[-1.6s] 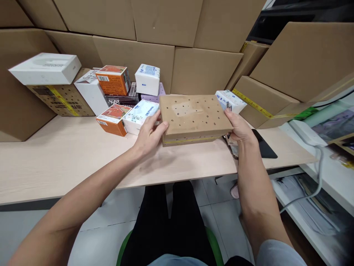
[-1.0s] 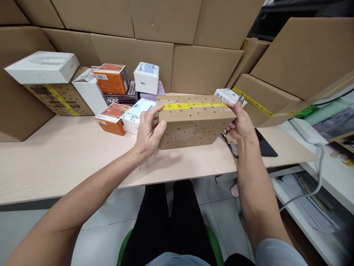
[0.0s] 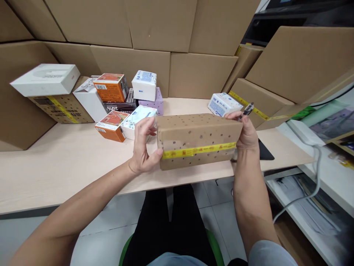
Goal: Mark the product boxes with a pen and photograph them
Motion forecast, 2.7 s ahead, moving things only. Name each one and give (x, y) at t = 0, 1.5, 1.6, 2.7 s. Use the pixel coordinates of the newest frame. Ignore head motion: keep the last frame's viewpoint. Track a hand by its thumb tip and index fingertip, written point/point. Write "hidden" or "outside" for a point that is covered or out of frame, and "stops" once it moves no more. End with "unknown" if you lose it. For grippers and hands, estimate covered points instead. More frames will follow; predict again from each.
brown dotted cardboard box with yellow tape: (198, 140) (185, 136) (185, 137) (188, 135)
black and clear pen: (246, 112) (228, 110) (227, 111) (249, 113)
left hand: (163, 152)/(156, 120) (208, 161)/(213, 150) (209, 160)/(213, 150) (207, 158)/(213, 150)
right hand: (242, 112)/(222, 115) (203, 115)/(205, 118) (203, 116)/(206, 120) (232, 115)/(233, 123)

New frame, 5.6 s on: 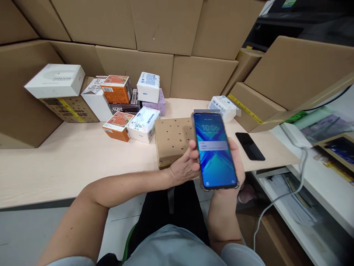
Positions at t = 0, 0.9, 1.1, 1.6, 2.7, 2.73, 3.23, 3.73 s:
brown dotted cardboard box with yellow tape: (178, 140) (192, 129) (188, 121) (197, 107) (210, 106) stops
black and clear pen: hidden hidden (209, 147) (209, 147) (201, 133) (200, 132) (209, 127) (201, 129)
smartphone with banknotes in a clear case: (215, 150) (229, 150) (232, 150) stops
white and blue floral tissue pack: (143, 124) (143, 124) (143, 124) (143, 124) (176, 138) stops
left hand: (201, 162)/(207, 152) (191, 148)/(204, 142) (184, 137)/(196, 130) (182, 138)/(187, 132) (169, 151)/(173, 124) (168, 151)/(169, 122) (164, 143)/(157, 123) (168, 128)/(161, 136)
right hand: (225, 135)/(197, 135) (223, 144)/(228, 140) (214, 135)/(216, 120) (195, 115)/(200, 111) (200, 133)/(203, 137) (199, 131)/(202, 136) (202, 122)/(205, 126) (192, 129)/(193, 136)

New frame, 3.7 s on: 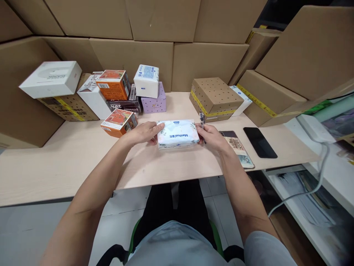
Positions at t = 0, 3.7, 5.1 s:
black and clear pen: (202, 126) (270, 102) (194, 116)
left hand: (167, 125)/(161, 133) (147, 113)/(143, 105) (157, 124)/(159, 121)
right hand: (194, 125)/(195, 132) (225, 104)/(219, 115) (190, 120)/(188, 127)

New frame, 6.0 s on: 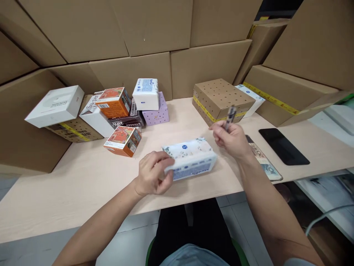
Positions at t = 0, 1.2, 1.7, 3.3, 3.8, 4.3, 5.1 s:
black and clear pen: (228, 123) (212, 135) (205, 140) stops
smartphone with banknotes in a clear case: (264, 160) (264, 160) (264, 160) (246, 150) (247, 152) (179, 181) (174, 181)
white and blue floral tissue pack: (189, 158) (182, 162) (180, 162) (177, 149) (177, 150) (197, 142) (189, 146)
left hand: (171, 170)/(176, 161) (205, 179)/(209, 167) (205, 179)/(210, 168) (193, 164)/(197, 158) (192, 165)/(196, 159) (180, 181)/(177, 181) (170, 189)/(182, 162)
right hand: (216, 121)/(213, 130) (191, 137)/(191, 146) (187, 143)/(189, 152) (234, 149)/(251, 143) (245, 154)/(247, 142) (191, 154)/(159, 161) (188, 157)/(159, 163)

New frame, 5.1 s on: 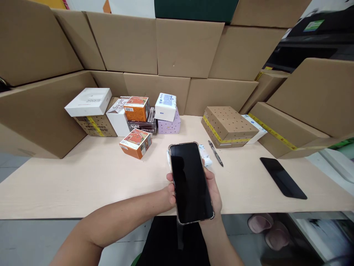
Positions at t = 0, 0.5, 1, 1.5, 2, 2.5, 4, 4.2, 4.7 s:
smartphone with banknotes in a clear case: (191, 183) (190, 182) (240, 184) (246, 172) (253, 178) stops
white and blue floral tissue pack: (205, 157) (205, 156) (188, 158) (188, 155) (187, 147) (195, 124) (199, 124) stops
white and blue floral tissue pack: (166, 106) (166, 106) (166, 106) (166, 106) (166, 106) (166, 106) (182, 155) stops
left hand: (179, 193)/(195, 169) (230, 186)/(233, 193) (201, 177)/(201, 169) (194, 171)/(203, 166) (191, 169)/(198, 165) (202, 187)/(199, 187) (155, 140)/(159, 137) (162, 142)/(164, 139) (166, 143)/(166, 148)
right hand: (201, 166)/(175, 166) (201, 167)/(175, 167) (261, 176)/(228, 161) (240, 172)/(249, 165) (192, 153)/(192, 139) (190, 115)/(195, 109) (191, 165)/(190, 141) (196, 165)/(193, 141) (215, 154)/(217, 157)

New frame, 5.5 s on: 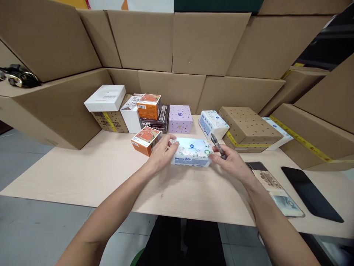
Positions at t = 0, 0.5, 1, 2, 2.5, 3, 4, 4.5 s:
black and clear pen: (218, 146) (212, 141) (216, 142) (245, 139) (211, 145) (215, 147) (212, 147) (235, 137)
white and blue floral tissue pack: (191, 151) (192, 152) (196, 159) (196, 160) (190, 159) (189, 159) (188, 158) (196, 160)
left hand: (176, 142)/(176, 140) (177, 142)/(177, 148) (178, 143)/(177, 151) (201, 175)/(200, 165) (198, 172)/(202, 164) (197, 173)/(201, 166) stops
right hand: (209, 153)/(211, 152) (208, 147)/(209, 152) (214, 147)/(213, 152) (233, 137)/(228, 142) (198, 143)/(195, 143) (199, 146)/(197, 152) (195, 148)/(196, 156) (222, 141)/(223, 150)

